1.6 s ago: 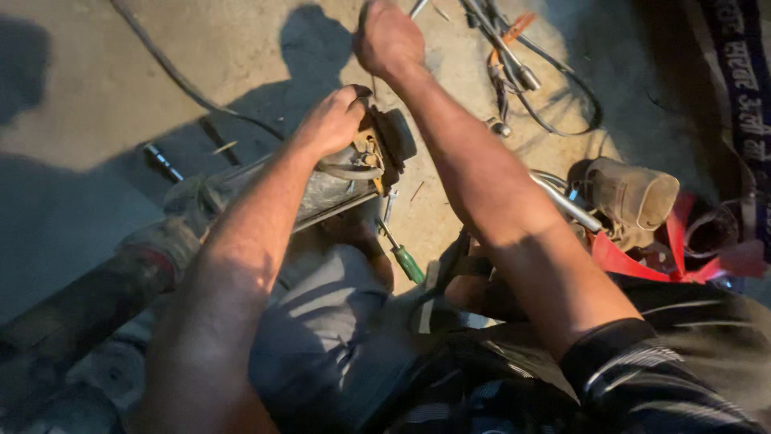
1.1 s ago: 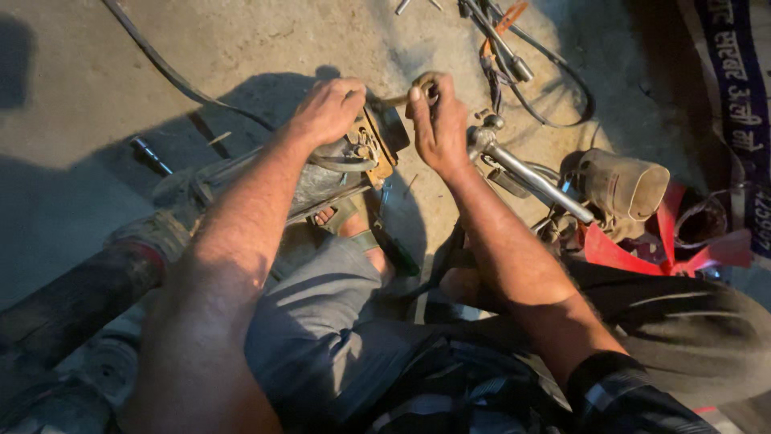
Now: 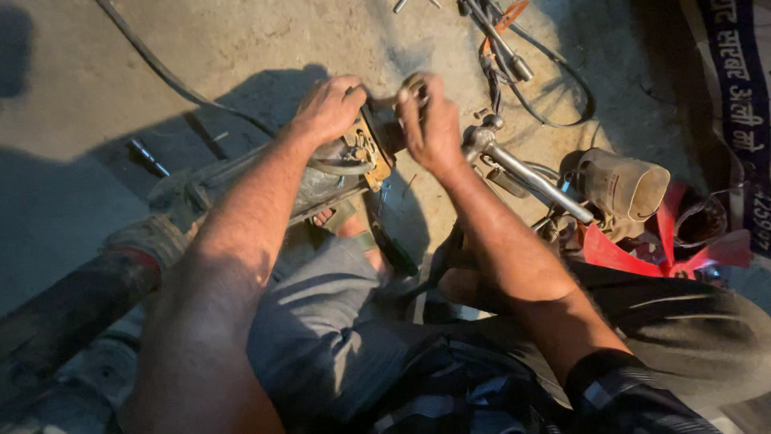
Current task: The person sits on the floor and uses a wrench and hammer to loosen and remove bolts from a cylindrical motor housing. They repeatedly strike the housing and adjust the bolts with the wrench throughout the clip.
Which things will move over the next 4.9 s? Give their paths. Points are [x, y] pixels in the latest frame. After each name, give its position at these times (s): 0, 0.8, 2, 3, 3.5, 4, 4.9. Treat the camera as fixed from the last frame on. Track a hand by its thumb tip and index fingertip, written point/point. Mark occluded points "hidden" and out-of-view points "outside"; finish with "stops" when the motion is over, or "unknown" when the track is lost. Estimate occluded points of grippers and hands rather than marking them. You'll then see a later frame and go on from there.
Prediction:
cylindrical pump motor housing: [283, 187] [288, 189] [286, 194] [301, 194] [309, 187] [313, 180] [307, 186]
ball-peen hammer: [520, 170] [520, 170] [520, 170] [520, 170] [540, 178] [518, 177] [472, 167]
larger open-end wrench: [388, 101] [415, 75] hidden [450, 164] stops
left hand: [359, 95]/[357, 95] [378, 114]/[366, 108] [387, 117]/[369, 108] [378, 124]/[367, 113] [377, 118]/[364, 100] [381, 115]/[370, 108] [374, 118]/[367, 113]
right hand: [401, 92]/[409, 84] [420, 84]/[415, 91] [393, 117]/[392, 113] [438, 134]/[449, 122] [492, 162]/[506, 150] [446, 148]/[461, 141] [443, 149]/[450, 132]

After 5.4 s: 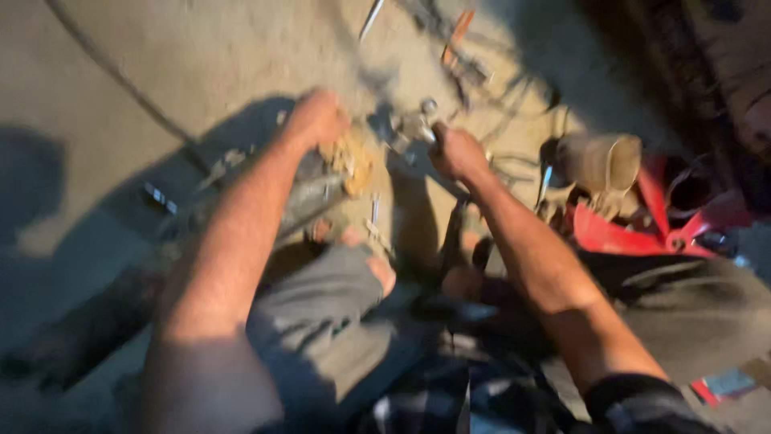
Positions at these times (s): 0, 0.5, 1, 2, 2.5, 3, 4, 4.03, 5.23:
cylindrical pump motor housing: [299, 197] [299, 199] [290, 190] [286, 179] [259, 156] stops
ball-peen hammer: [440, 147] [441, 159] [492, 142] [480, 122] stops
small silver wrench: [375, 211] [375, 211] [375, 211] [375, 211] [375, 211] [374, 178] [368, 142] [368, 142] [398, 154]
left hand: [347, 108]/[341, 107] [347, 111]/[339, 110] [348, 106]/[345, 101] [357, 105]/[342, 70] [377, 146]/[374, 143] [361, 183]/[351, 175] [375, 140]/[378, 141] [375, 139]/[377, 140] [390, 156]/[388, 153]
right hand: [443, 151]/[442, 126] [433, 154]/[434, 139] [472, 136]/[485, 128] [434, 149]/[441, 136] [434, 163]/[445, 154] [441, 147]/[446, 136] [382, 154]/[384, 140] [381, 155]/[384, 141] [426, 144]/[432, 135]

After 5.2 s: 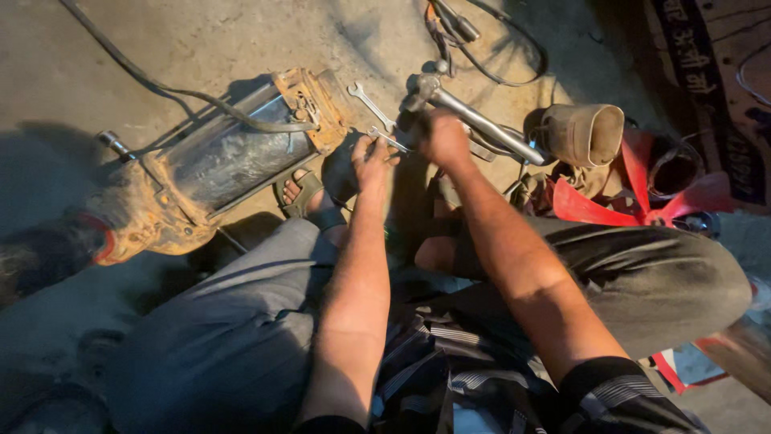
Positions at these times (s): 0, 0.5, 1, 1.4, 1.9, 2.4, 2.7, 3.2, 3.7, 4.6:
cylindrical pump motor housing: [229, 157] [229, 157] [229, 157] [234, 141] [234, 143] [238, 147] stops
larger open-end wrench: [372, 106] [366, 97] [370, 127] [357, 118] [356, 96] [364, 128] [360, 124] [364, 82] [366, 130] [365, 130]
small silver wrench: [389, 141] [365, 143] [377, 166] [386, 185] stops
right hand: [421, 131]/[428, 121] [383, 117]/[389, 109] [376, 158]/[386, 152] [374, 138]/[377, 134] [360, 109]/[368, 104] [370, 145]/[378, 136] [364, 140]/[371, 132] [375, 102]/[380, 100] [369, 143]/[376, 136] [368, 138]/[376, 133]

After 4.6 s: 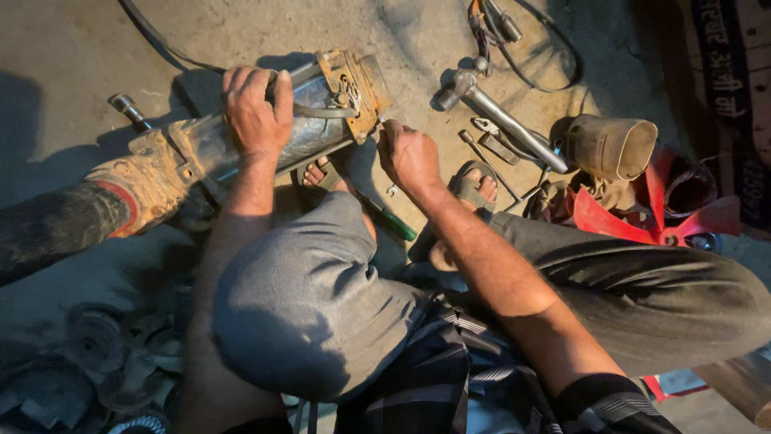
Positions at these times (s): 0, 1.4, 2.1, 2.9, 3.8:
cylindrical pump motor housing: [247, 130] [252, 131] [268, 125] [259, 150] [271, 151]
larger open-end wrench: [382, 128] [401, 128] [481, 158] [459, 153] [480, 156]
small silver wrench: [393, 189] [393, 189] [393, 189] [393, 189] [421, 165]
left hand: [285, 75]/[272, 77] [285, 75]/[273, 75] [281, 86]/[274, 85] [302, 243]/[296, 241] [327, 132]/[291, 84]
right hand: [382, 135]/[390, 130] [393, 135]/[401, 137] [489, 158]/[495, 147] [460, 169]/[456, 158] [411, 195]/[408, 187]

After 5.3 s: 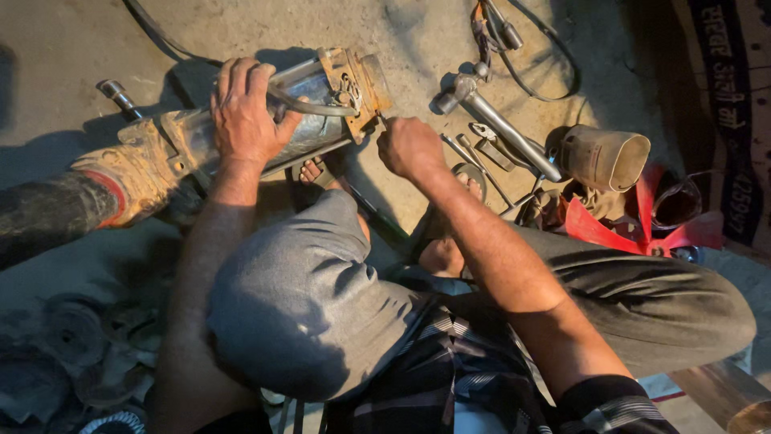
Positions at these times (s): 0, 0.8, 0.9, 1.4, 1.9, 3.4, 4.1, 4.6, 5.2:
cylindrical pump motor housing: [247, 127] [242, 128] [242, 126] [244, 127] [242, 126] [257, 126] [238, 138] [232, 142] [231, 137]
ball-peen hammer: [500, 125] [500, 125] [500, 125] [500, 125] [500, 125] [517, 117] [442, 94] [418, 88] [448, 50]
small silver wrench: [384, 123] [401, 132] [402, 131] [399, 143] [392, 137] outside stops
left hand: [302, 106]/[267, 70] [298, 101]/[266, 70] [298, 101]/[266, 69] [300, 99]/[268, 69] [300, 99]/[267, 68] [304, 105]/[286, 61] [342, 129]/[313, 64] stops
right hand: [383, 138]/[395, 140] [403, 134]/[402, 131] [404, 138]/[400, 129] [399, 152]/[396, 136] [392, 146]/[391, 129] [495, 91]/[515, 74] [423, 87]/[439, 65] [415, 57]/[420, 74] [441, 43]/[431, 61]

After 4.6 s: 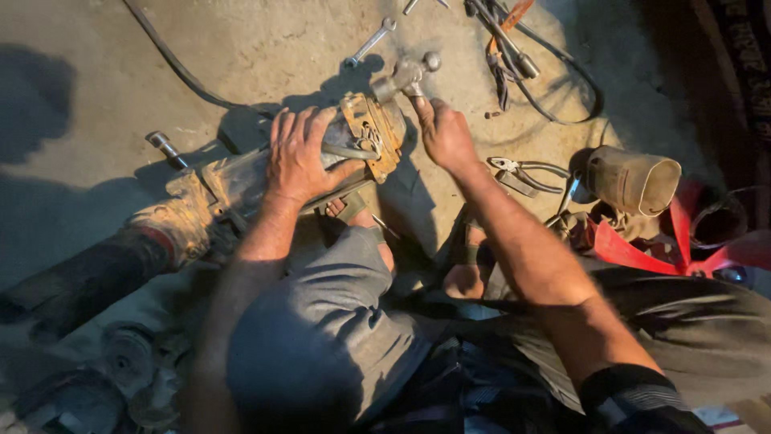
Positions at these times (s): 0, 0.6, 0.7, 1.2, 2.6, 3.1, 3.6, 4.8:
cylindrical pump motor housing: [259, 181] [258, 176] [260, 179] [265, 175] [267, 162] [259, 166] [260, 164] [254, 177]
ball-peen hammer: [428, 121] [454, 83] [469, 96] [435, 132] [423, 120] [422, 116] [425, 117] [471, 92]
left hand: [358, 164]/[327, 107] [360, 162]/[325, 108] [361, 160]/[326, 107] [364, 159]/[336, 104] [373, 158]/[338, 105] [361, 155]/[326, 103] [365, 156]/[332, 99] [358, 158]/[326, 110]
right hand: [423, 93]/[429, 107] [447, 77]/[440, 94] [449, 82]/[442, 101] [438, 92]/[439, 109] [419, 124]/[428, 121] [418, 139]/[426, 124] [424, 139]/[437, 119] [446, 103]/[457, 96]

